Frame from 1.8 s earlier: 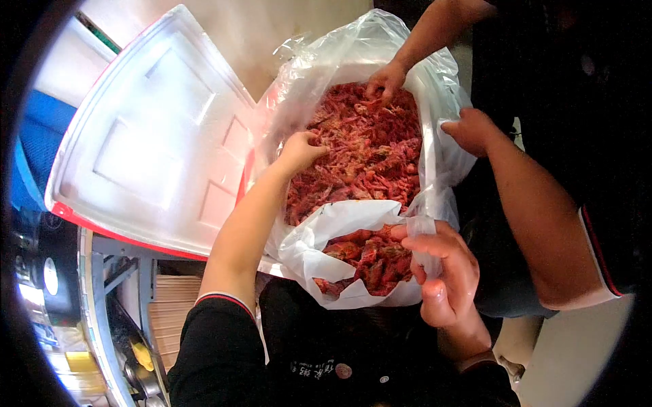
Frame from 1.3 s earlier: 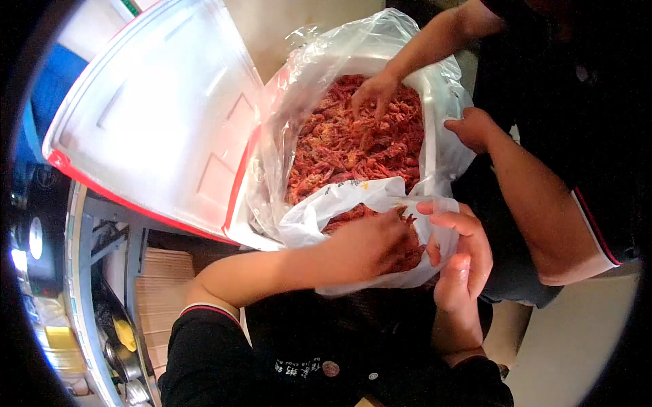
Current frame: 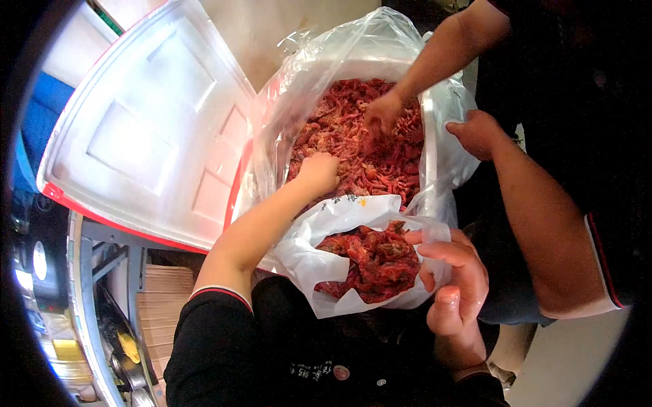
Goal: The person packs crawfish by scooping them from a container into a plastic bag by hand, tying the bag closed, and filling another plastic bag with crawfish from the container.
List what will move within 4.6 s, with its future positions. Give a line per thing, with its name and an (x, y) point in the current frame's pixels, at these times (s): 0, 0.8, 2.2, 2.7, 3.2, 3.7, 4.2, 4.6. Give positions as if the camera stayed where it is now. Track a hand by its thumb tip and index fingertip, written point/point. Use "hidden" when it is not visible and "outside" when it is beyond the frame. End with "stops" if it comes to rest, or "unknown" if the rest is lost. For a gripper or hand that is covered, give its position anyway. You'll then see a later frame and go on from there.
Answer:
white plastic bag: (359, 256) (355, 258) (353, 268) (356, 257) (362, 255) (373, 260) (369, 258) (368, 246)
left hand: (335, 180)/(330, 169) (319, 173)/(333, 164) (312, 196)/(307, 179) (285, 178)/(283, 163) (290, 170)/(278, 170) (378, 284)/(373, 268) (295, 185)/(288, 183) (277, 170)/(294, 145)
right hand: (439, 290)/(423, 248) (455, 297)/(425, 250) (471, 289)/(442, 244) (462, 275)/(437, 236) (452, 268)/(432, 233) (457, 276)/(434, 242) (458, 274)/(435, 243) (449, 265)/(429, 234)

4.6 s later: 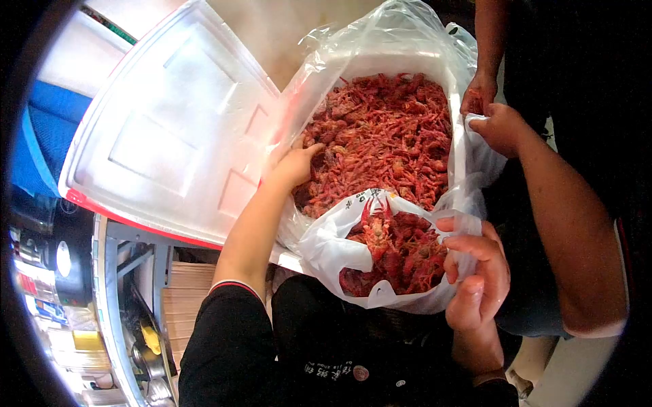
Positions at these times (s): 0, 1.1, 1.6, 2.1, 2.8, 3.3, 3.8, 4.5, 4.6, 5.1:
white plastic bag: (385, 252) (384, 266) (356, 262) (365, 255) (375, 258) (376, 268) (374, 262) (370, 264) (371, 264) (378, 259)
left hand: (304, 169)/(320, 143) (403, 303)/(417, 272) (310, 166)/(320, 158) (303, 169)/(306, 168) (299, 176)/(300, 167) (307, 139)/(310, 136) (422, 285)/(433, 267) (309, 197)/(304, 182) (314, 179)/(310, 167) (320, 148)/(318, 136)
right hand: (469, 277)/(451, 241) (480, 319)/(456, 261) (477, 297)/(457, 242) (472, 288)/(449, 246) (467, 288)/(448, 250) (464, 295)/(445, 256) (473, 302)/(451, 263) (469, 297)/(449, 250) (463, 292)/(448, 247) (457, 277)/(444, 244)

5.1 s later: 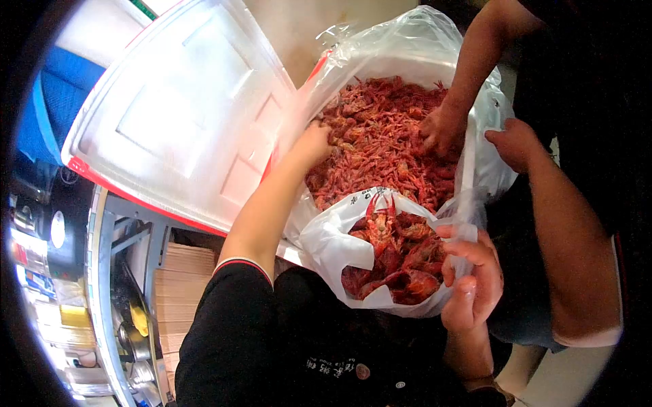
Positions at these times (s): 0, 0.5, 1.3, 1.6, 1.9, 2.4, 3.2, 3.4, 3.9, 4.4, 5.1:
white plastic bag: (385, 254) (390, 258) (381, 259) (393, 252) (394, 254) (390, 252) (390, 271) (385, 275) (386, 243) (384, 239) (387, 252)
red crawfish: hidden (330, 173) (391, 292) (403, 288) (404, 289) (405, 287) hidden hidden hidden hidden hidden
red crawfish: hidden hidden hidden hidden hidden hidden (407, 267) (405, 299) (410, 272) (409, 270) (413, 280)
left hand: (328, 143)/(328, 131) (344, 141)/(350, 142) (352, 149)/(358, 128) (355, 148)/(351, 134) (336, 133)/(321, 133) (347, 151)/(347, 130) (396, 294)/(422, 274) (352, 180)/(356, 166) (325, 137)/(329, 127) (350, 131)/(346, 118) (331, 113)/(328, 103)
right hand: (461, 277)/(449, 245) (462, 285)/(450, 252) (481, 314)/(462, 259) (468, 309)/(454, 260) (465, 307)/(454, 261) (456, 294)/(448, 256) (471, 308)/(460, 265) (474, 308)/(461, 266) (455, 271)/(445, 241) (447, 259)/(439, 231) (442, 275)/(440, 246)

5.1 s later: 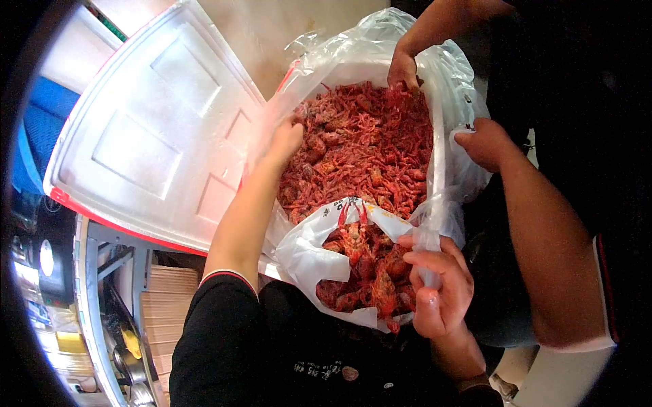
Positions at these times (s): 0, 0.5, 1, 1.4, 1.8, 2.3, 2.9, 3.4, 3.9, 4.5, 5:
white plastic bag: (354, 267) (363, 259) (364, 291) (355, 296) (329, 312) (296, 341) (335, 323) (318, 344) (326, 312) (321, 288) (317, 314)
red crawfish: (383, 292) (388, 287) (380, 308) (378, 309) (367, 331) hidden hidden hidden hidden hidden hidden
left hand: (300, 125)/(297, 115) (328, 143)/(327, 137) (377, 275)/(390, 245) (293, 277)/(293, 264) (244, 268)/(256, 257) (221, 314)/(229, 319) (324, 289)/(308, 211) (313, 301)/(317, 212) (298, 293)/(278, 277) (275, 278)/(269, 279) (297, 279)/(311, 241)
right hand: (413, 286)/(410, 255) (409, 277)/(408, 245) (428, 305)/(419, 266) (433, 325)/(423, 300) (486, 304)/(450, 310) (447, 337)/(419, 314) (381, 288)/(394, 211) (314, 309)/(298, 243) (342, 270)/(371, 275) (389, 226)/(398, 239) (328, 271)/(314, 249)

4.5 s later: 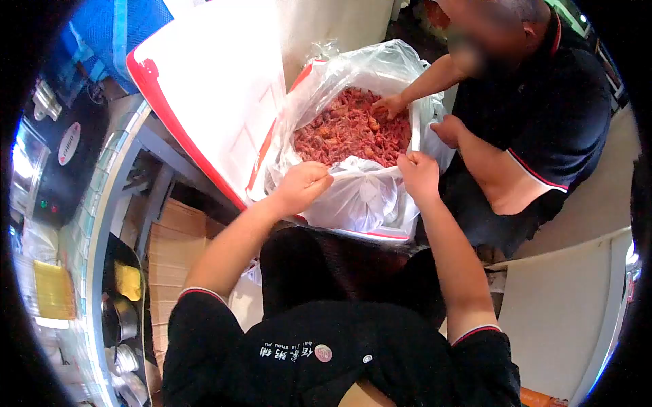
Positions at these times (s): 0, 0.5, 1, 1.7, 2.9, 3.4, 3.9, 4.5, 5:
white plastic bag: (357, 195) (363, 202) (359, 199) (292, 253) (265, 254) (252, 270) (249, 310) (255, 311) hidden
left hand: (331, 180)/(321, 186) (357, 171)/(368, 149) (337, 196)/(328, 191) (322, 260)/(303, 241) (268, 240)/(268, 243) (231, 275)/(240, 277) (224, 315)/(225, 313) (240, 285)/(235, 283) (321, 230)/(321, 220)
right hand: (400, 157)/(403, 169) (377, 166)/(368, 154) (396, 187)/(402, 181) (301, 271)/(330, 251) (376, 245)/(376, 243) (410, 235)/(408, 235) (388, 244)/(388, 243) (405, 222)/(413, 205) (388, 228)/(395, 208)

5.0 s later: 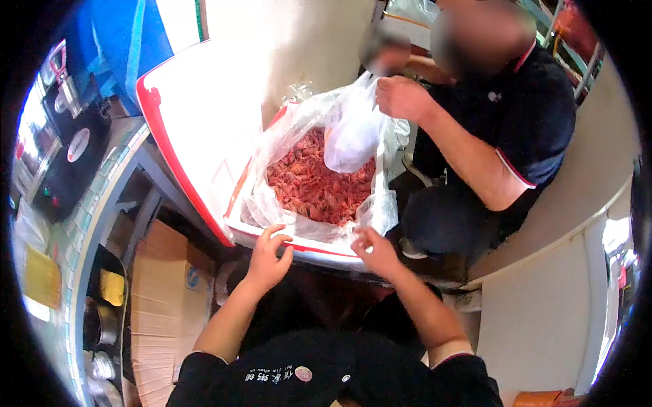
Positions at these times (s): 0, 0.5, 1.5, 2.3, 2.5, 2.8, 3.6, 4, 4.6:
white plastic bag: hidden hidden hidden (325, 87) (325, 87) (305, 177) (311, 200) (332, 205) (334, 198)
large clear plastic liner: (321, 171) (316, 169) (316, 180) (314, 169) (307, 172) (309, 182) (312, 203) stops
left hand: (290, 249)/(290, 241) (294, 230)/(292, 225) (245, 230)/(246, 225) (224, 181)/(224, 174) (225, 205)/(220, 186) (236, 252)/(231, 250) (279, 214)/(281, 208) (312, 232)/(327, 214) (304, 193)/(296, 183)
right hand: (351, 249)/(358, 231) (352, 244)/(355, 242) (343, 245)/(345, 239) (332, 237)/(334, 219) (341, 155)/(367, 133) (316, 197)/(327, 180) (301, 229)/(300, 227) (324, 247)/(321, 234) (360, 209)/(359, 208)

